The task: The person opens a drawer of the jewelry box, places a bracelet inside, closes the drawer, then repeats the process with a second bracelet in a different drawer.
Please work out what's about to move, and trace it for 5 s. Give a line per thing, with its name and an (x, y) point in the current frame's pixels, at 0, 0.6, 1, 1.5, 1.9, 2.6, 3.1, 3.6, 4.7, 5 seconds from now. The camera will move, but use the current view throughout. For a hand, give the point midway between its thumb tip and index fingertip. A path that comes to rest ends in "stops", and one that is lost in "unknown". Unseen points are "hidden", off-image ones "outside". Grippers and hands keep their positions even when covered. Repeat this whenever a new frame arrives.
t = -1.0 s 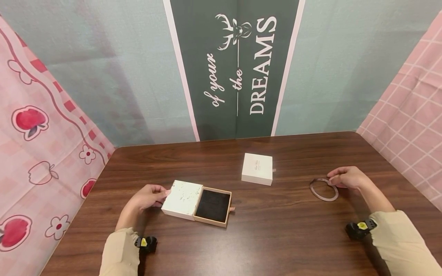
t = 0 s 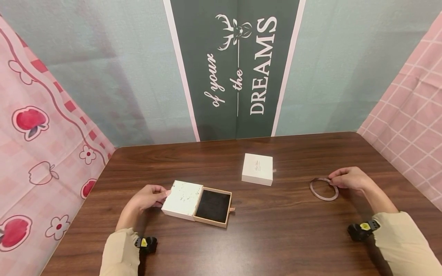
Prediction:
pale translucent bangle bracelet: hidden (324, 187) (323, 186) (322, 186) (321, 186) (314, 181) (305, 178) (293, 175) (267, 179) (259, 181)

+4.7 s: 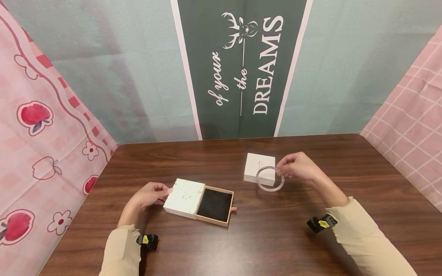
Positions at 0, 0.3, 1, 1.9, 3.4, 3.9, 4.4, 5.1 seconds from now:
pale translucent bangle bracelet: (270, 179) (262, 181) (247, 187) (232, 195) (223, 203) (220, 203) (216, 205) (216, 205)
right hand: (283, 171) (275, 173) (260, 179) (243, 185) (234, 191) (232, 193) (233, 194) (240, 197)

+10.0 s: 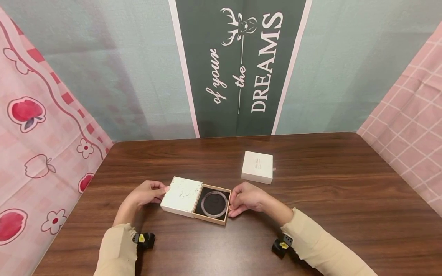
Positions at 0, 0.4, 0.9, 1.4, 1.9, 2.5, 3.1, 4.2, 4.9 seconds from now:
right hand: (236, 208) (236, 208) (235, 208) (235, 208) (235, 208) (235, 210) (232, 208) (229, 206) (227, 206)

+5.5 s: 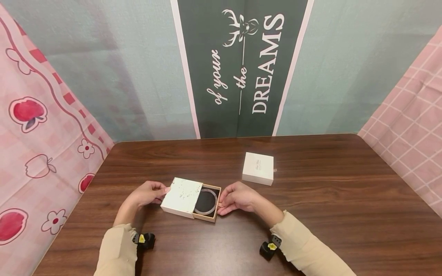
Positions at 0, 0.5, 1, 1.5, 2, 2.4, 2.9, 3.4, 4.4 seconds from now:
right hand: (225, 206) (222, 205) (219, 205) (216, 205) (213, 204) (212, 203) (211, 203) (209, 203) (205, 202)

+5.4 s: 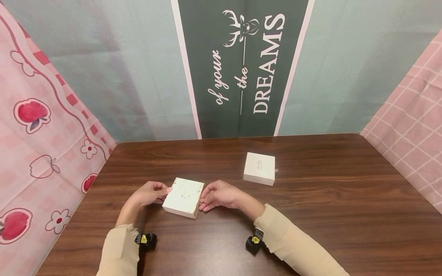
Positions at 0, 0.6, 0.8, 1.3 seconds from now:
right hand: (205, 203) (211, 202) (221, 198) (250, 183)

